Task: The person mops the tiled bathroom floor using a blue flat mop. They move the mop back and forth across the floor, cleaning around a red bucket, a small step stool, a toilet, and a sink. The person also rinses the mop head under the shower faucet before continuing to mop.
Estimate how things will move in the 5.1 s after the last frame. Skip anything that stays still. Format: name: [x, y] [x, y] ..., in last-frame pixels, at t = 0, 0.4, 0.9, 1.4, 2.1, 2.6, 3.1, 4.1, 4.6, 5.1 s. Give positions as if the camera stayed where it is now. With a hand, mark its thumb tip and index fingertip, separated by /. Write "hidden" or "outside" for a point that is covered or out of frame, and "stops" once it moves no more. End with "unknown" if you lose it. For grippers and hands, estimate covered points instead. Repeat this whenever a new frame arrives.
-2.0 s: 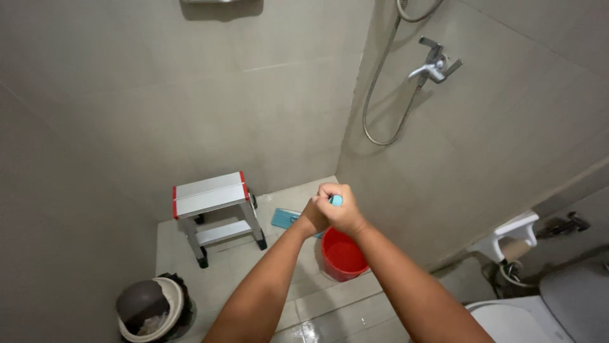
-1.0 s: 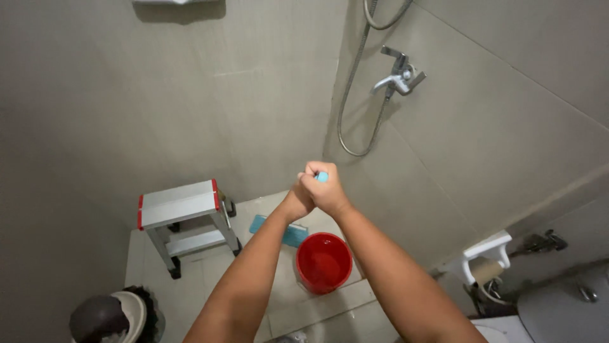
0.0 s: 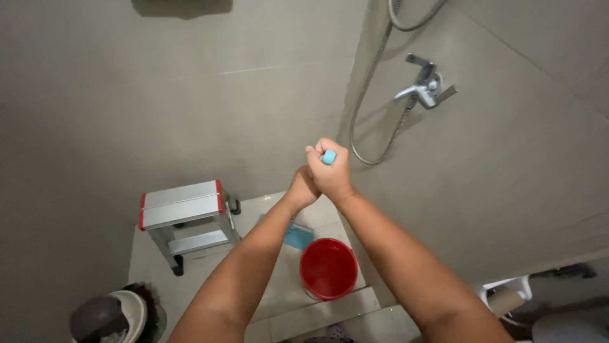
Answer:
blue flat mop: [293, 232] [323, 223] [358, 217] [358, 222] [347, 219] [336, 211] [337, 204] [339, 202] [340, 206] [343, 223]
chrome faucet lever: [421, 63] [421, 63] [421, 63] [421, 63] [421, 63] [421, 63] [421, 63] [437, 68] stops
left hand: [325, 179]/[326, 175] [362, 162]/[362, 161] [393, 163]/[394, 145] [413, 156]/[416, 145] [390, 170]/[390, 162] [374, 151]/[380, 146] [384, 134]/[368, 145] [382, 134]/[369, 144] [377, 160]/[377, 152] [387, 163]/[383, 158]
right hand: [309, 150]/[322, 162] [352, 124]/[361, 140] [382, 118]/[392, 134] [414, 110]/[423, 132] [386, 128]/[395, 147] [367, 143]/[375, 130] [409, 99]/[423, 57] [429, 94]/[438, 70] [361, 148]/[359, 149] [375, 123]/[384, 144]

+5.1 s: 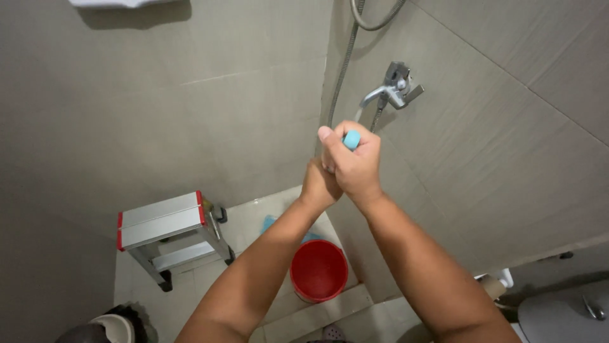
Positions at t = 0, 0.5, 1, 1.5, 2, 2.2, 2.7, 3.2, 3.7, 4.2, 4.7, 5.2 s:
blue flat mop: [304, 233] [259, 235] [323, 238] [317, 229] [320, 231] [321, 235] [311, 234] [312, 231] [306, 226] [305, 227] [302, 229] [303, 221]
left hand: [350, 167]/[346, 162] [356, 165]/[352, 167] [342, 175]/[338, 171] [336, 170]/[334, 164] [343, 179]/[342, 173] [345, 179]/[342, 170] [337, 170]/[335, 165] [332, 166]/[331, 161] [323, 159]/[326, 153] [330, 169]/[327, 162] [323, 160]/[321, 154] [327, 162]/[324, 160]
right hand: [325, 131]/[336, 151] [347, 121]/[361, 148] [308, 151]/[321, 167] [307, 142]/[321, 156] [321, 154]/[333, 168] [318, 152]/[331, 167] [305, 140]/[319, 153] [308, 133]/[320, 144] [301, 133]/[312, 147] [298, 140]/[311, 152] [291, 126]/[303, 139] [295, 135]/[309, 148]

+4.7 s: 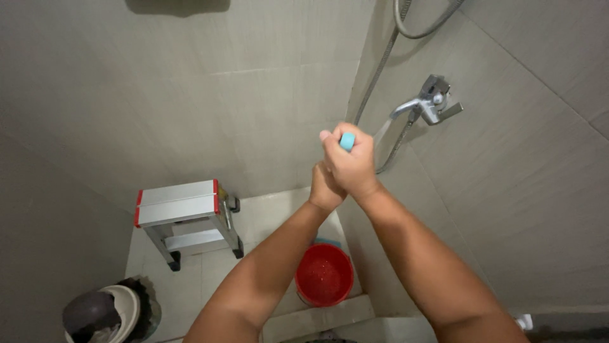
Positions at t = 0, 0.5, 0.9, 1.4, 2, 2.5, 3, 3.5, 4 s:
blue flat mop: [322, 241] [324, 234] [322, 236] [327, 234] [322, 226] [324, 215] [325, 209] [322, 220] [321, 249]
chrome faucet lever: [434, 84] [434, 84] [434, 84] [434, 84] [434, 84] [437, 80] [430, 71] [424, 77] [424, 77]
left hand: [351, 169]/[349, 163] [355, 173]/[352, 170] [353, 180]/[352, 175] [367, 163]/[367, 159] [357, 158]/[359, 150] [367, 147]/[359, 160] [363, 145]/[357, 158] [350, 164]/[352, 163] [357, 188]/[358, 179]
right hand: [325, 135]/[335, 151] [327, 145]/[340, 160] [332, 152]/[343, 164] [343, 123]/[356, 141] [333, 146]/[341, 138] [405, 111]/[459, 79] [382, 104]/[417, 61] [341, 163]/[322, 136] [333, 155]/[346, 168]

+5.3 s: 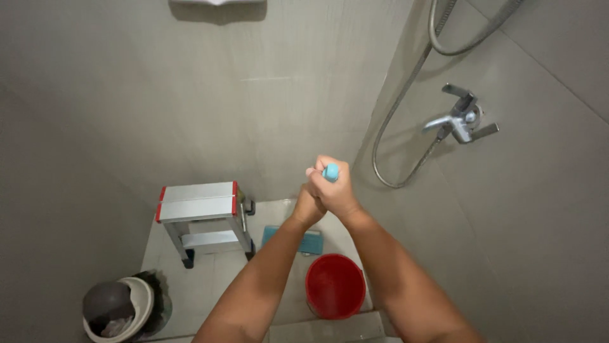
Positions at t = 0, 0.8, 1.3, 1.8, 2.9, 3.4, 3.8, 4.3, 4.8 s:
blue flat mop: [306, 242] [304, 213] [295, 234] [281, 286] outside hidden hidden outside outside
left hand: [330, 192]/[329, 188] [329, 145]/[331, 144] [325, 188]/[324, 182] [307, 225]/[296, 213] outside unknown
right hand: [310, 171]/[326, 181] [307, 122]/[320, 128] [297, 172]/[313, 179] [247, 238]/[267, 239] unknown

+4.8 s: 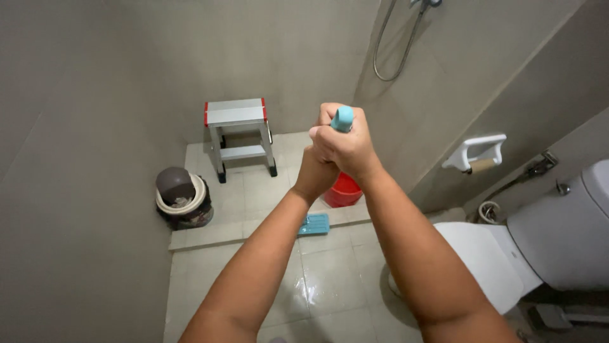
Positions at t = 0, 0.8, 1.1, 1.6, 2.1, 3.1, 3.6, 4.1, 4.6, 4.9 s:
blue flat mop: [308, 222] [314, 212] [314, 229] [323, 238] [320, 238] [313, 254] [317, 249] [316, 252] [307, 251] [304, 245]
left hand: [342, 152]/[344, 149] [340, 149]/[340, 142] [344, 153]/[340, 154] [366, 157]/[352, 136] [361, 161]/[353, 143] [353, 193]/[349, 180] [359, 190]/[353, 179] [357, 187]/[351, 174] [343, 181]/[339, 174] [345, 176]/[340, 165]
right hand: [314, 130]/[334, 136] [309, 125]/[326, 133] [325, 112]/[339, 126] [340, 114]/[349, 141] [337, 118]/[351, 143] [309, 171]/[331, 192] [318, 160]/[337, 181] [321, 164]/[339, 185] [302, 162]/[324, 180] [304, 153]/[324, 172]

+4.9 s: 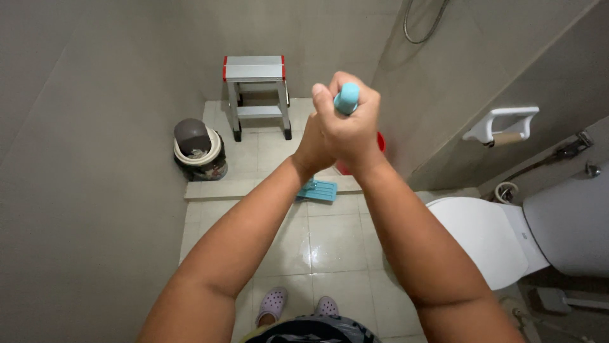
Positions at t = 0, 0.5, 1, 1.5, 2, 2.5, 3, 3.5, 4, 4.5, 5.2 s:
blue flat mop: [310, 187] [318, 190] [320, 192] [324, 187] [320, 217] [246, 274] [160, 320] [221, 307] outside outside outside
left hand: [357, 127]/[354, 116] [366, 126]/[362, 119] [366, 124]/[361, 121] [364, 126]/[362, 116] [362, 139]/[351, 126] [271, 196]/[250, 182] [215, 236]/[204, 228] [264, 232]/[259, 236] [309, 259]/[304, 259] [284, 307]/[279, 320] [290, 327]/[292, 340]
right hand: [317, 90]/[336, 112] [331, 86]/[350, 109] [332, 85]/[351, 105] [324, 95]/[346, 115] [292, 106]/[338, 142] [141, 224]/[191, 231] [147, 268]/[176, 265] [233, 283]/[254, 269] [326, 314]/[340, 290] outside outside

